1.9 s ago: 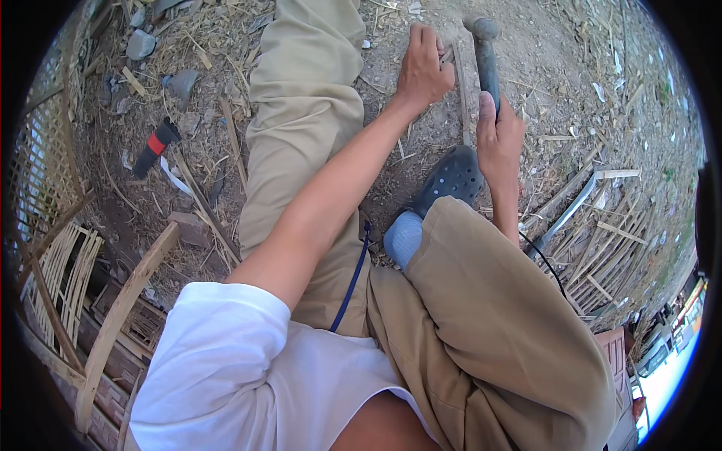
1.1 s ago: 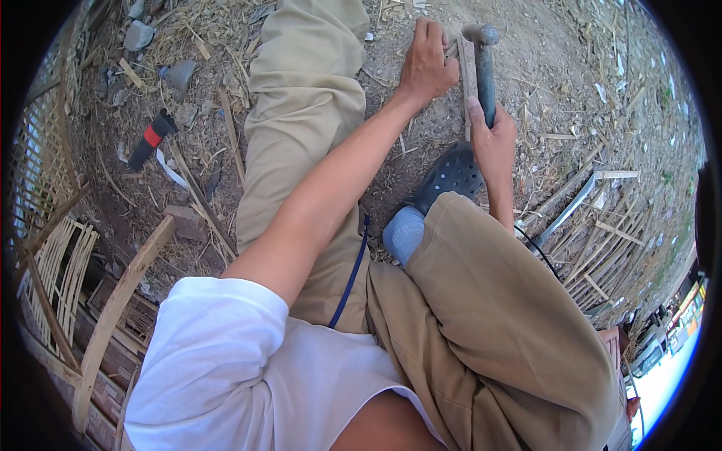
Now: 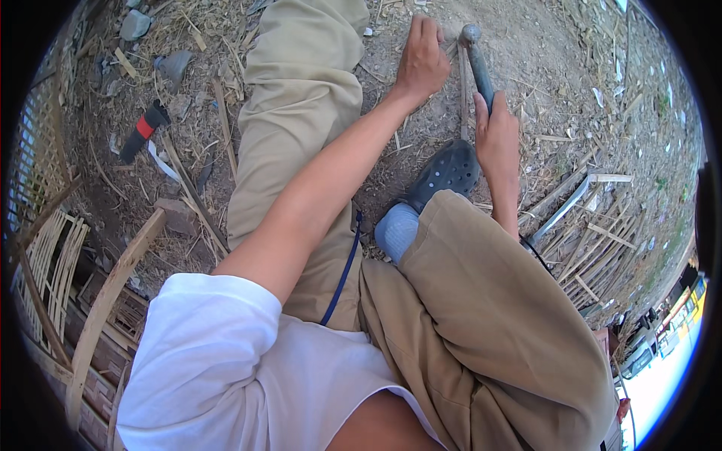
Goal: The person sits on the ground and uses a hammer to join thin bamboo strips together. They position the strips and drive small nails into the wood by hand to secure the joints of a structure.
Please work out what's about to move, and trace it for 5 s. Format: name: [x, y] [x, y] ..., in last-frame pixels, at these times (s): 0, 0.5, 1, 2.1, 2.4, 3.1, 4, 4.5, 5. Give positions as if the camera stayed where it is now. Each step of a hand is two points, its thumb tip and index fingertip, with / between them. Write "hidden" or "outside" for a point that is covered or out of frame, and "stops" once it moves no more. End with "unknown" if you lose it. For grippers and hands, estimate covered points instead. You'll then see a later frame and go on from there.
claw hammer with dark handle: [481, 71] [491, 74] [499, 63] [485, 68] [505, 86] [497, 140] [481, 138] [477, 138] [474, 135]
wider straight bamboo strip: [450, 46] [449, 48] [449, 44] [449, 48] [453, 48] [395, 111] [393, 111] [391, 111] [389, 120]
left hand: [435, 48]/[437, 38] [433, 48]/[436, 39] [434, 45]/[437, 37] [435, 43]/[436, 36] [458, 52]/[447, 36] [466, 51]/[451, 30] [460, 48]/[457, 34] [447, 43]/[449, 38] [449, 43]/[449, 37]
right hand: [483, 95]/[493, 107] [488, 94]/[493, 110] [496, 91]/[501, 110] [484, 93]/[492, 113] [495, 105]/[492, 125] [482, 155]/[483, 170] [457, 155]/[471, 168] [457, 153]/[471, 164] [456, 152]/[470, 161]

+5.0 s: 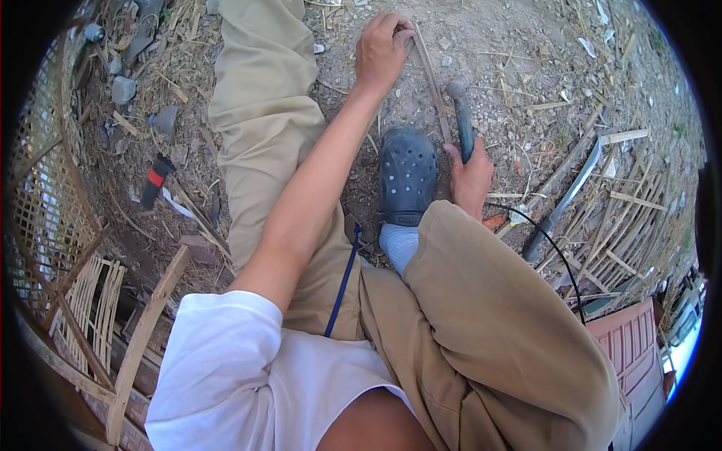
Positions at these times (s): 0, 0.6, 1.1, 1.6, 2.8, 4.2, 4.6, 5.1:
claw hammer with dark handle: [464, 122] [462, 115] [459, 112] [463, 110] [475, 87] [413, 79] [426, 73] [438, 68]
thin curved bamboo strip: [442, 115] [443, 115] [446, 110] [447, 107] [456, 108] [441, 50] [442, 52] [445, 98]
wider straight bamboo strip: [370, 126] [370, 149] [406, 50] [351, 173] [368, 178] [353, 186] stops
left hand: [409, 33]/[407, 26] [411, 52]/[409, 41] [402, 65]/[396, 50] [416, 78]/[435, 59] [436, 88]/[451, 62] [439, 102]/[457, 71] [439, 100]/[454, 70] [438, 100]/[450, 71]
right hand: [447, 144]/[466, 150] [447, 138]/[469, 140] [448, 137]/[471, 135] [451, 134]/[472, 135] [467, 105]/[473, 109] [429, 107]/[443, 106] [439, 106]/[452, 106] [444, 98]/[458, 97]

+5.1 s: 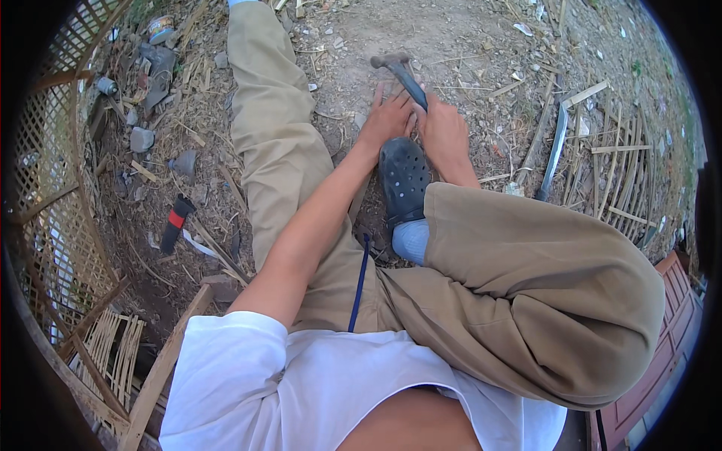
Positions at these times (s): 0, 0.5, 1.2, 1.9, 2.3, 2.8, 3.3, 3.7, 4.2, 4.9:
claw hammer with dark handle: [410, 85] [419, 84] [426, 81] [439, 67] [427, 69] [425, 64] [420, 68] [423, 70] [434, 80] [477, 157]
thin curved bamboo strip: [421, 108] [431, 145] [431, 145] [431, 145] [431, 145] [431, 145] [431, 145] [431, 145] [431, 145] [435, 126]
wider straight bamboo strip: [360, 198] [359, 200] [361, 197] [361, 197] [361, 197] [361, 197] [361, 197] [361, 197] [366, 189] [372, 124]
right hand: [419, 107]/[431, 105] [421, 107]/[431, 106] [425, 111]/[439, 112] [446, 86]/[452, 104] [447, 85]/[460, 98] [448, 82]/[459, 96] [444, 84]/[455, 101] [445, 87]/[452, 103] [444, 97]/[452, 114] [431, 155]/[443, 142]

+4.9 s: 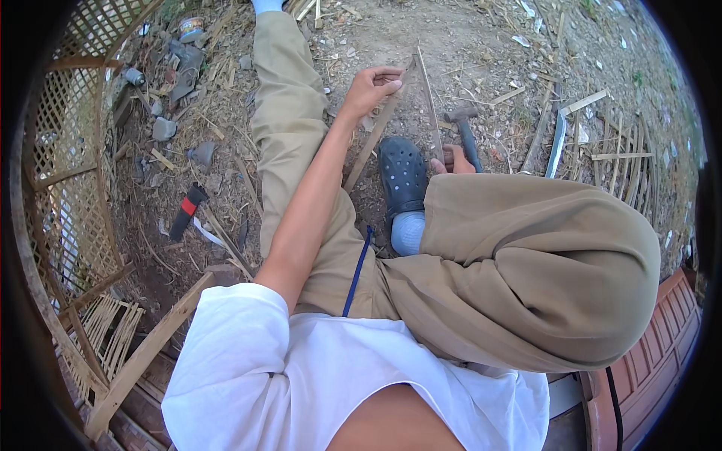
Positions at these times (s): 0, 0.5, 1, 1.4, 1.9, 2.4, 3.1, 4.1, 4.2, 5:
thin curved bamboo strip: [435, 130] [422, 63] hidden hidden hidden hidden outside outside outside [449, 5]
wider straight bamboo strip: [378, 127] [358, 90] hidden hidden hidden hidden [66, 48] [180, 51] [186, 51] [188, 53]
left hand: [398, 87]/[400, 75] [233, 154]/[232, 144] [100, 255]/[84, 229] unknown
right hand: [433, 159]/[445, 147] [437, 113]/[444, 109] unknown

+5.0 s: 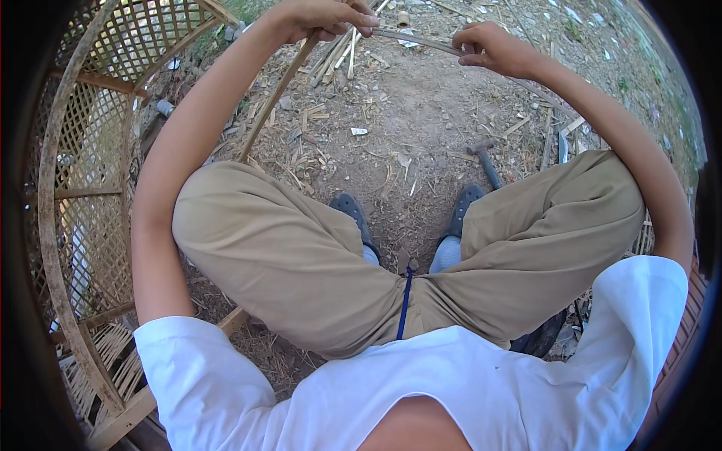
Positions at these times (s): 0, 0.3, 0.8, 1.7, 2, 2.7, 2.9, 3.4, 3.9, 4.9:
thin curved bamboo strip: [474, 54] [483, 63] [484, 67] [495, 75] [488, 78] [487, 69] [489, 58] [489, 38] [513, 49] [655, 110]
wider straight bamboo strip: [292, 70] [296, 67] [306, 61] [322, 48] [319, 48] [309, 50] [305, 49] [319, 48] [325, 40] [496, 23]
left hand: [376, 23]/[368, 27] [376, 28]/[368, 30] [374, 29]/[373, 29] [374, 34]/[378, 26] [377, 23]/[380, 19] [370, 12]/[363, 25] [372, 9]/[365, 19] [367, 2]/[365, 11] outside outside
right hand: [463, 61]/[459, 47] [460, 65]/[470, 53] [461, 68]/[477, 56] [463, 74]/[477, 53] [459, 75]/[478, 54] [457, 62]/[471, 53] [458, 49]/[459, 41] [455, 26]/[461, 17] [462, 18]/[467, 18] [652, 93]/[642, 84]

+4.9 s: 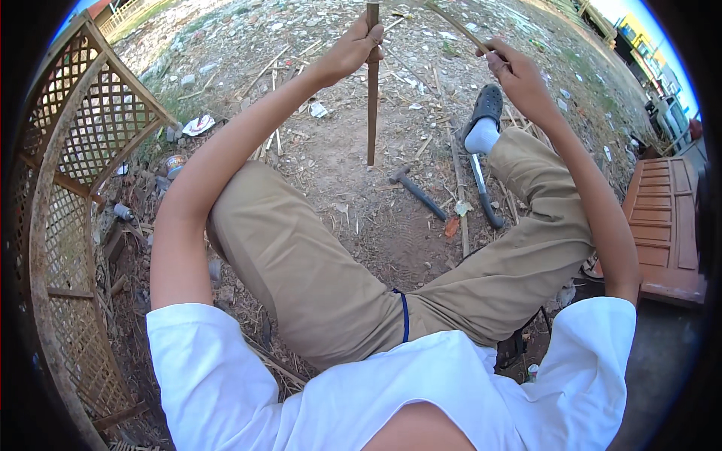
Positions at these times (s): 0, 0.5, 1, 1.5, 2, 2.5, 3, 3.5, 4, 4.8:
thin curved bamboo strip: [496, 62] [398, 83] [362, 180] [389, 168] [394, 172] [380, 184] [379, 184] [375, 184] [360, 181] [369, 183]
wider straight bamboo strip: [373, 70] [361, 144] [362, 219] [377, 196] [315, 175] [304, 176] [307, 171] [310, 168] [304, 161] [303, 178]
left hand: [380, 27]/[380, 32] [358, 76]/[356, 86] [346, 166]/[346, 174] [371, 138]/[372, 146] [375, 150]/[370, 159] [358, 151]/[353, 160] [359, 143]/[351, 157] [355, 141]/[345, 155] [333, 129]/[329, 148] [343, 134]/[339, 153]
right hand: [487, 53]/[481, 53] [388, 87]/[391, 75] [359, 182]/[360, 177] [385, 169]/[388, 168] [391, 170]/[395, 166] [377, 183]/[380, 178] [374, 183]/[378, 178] [370, 184]/[375, 178] [356, 180]/[360, 173] [363, 180]/[369, 179]

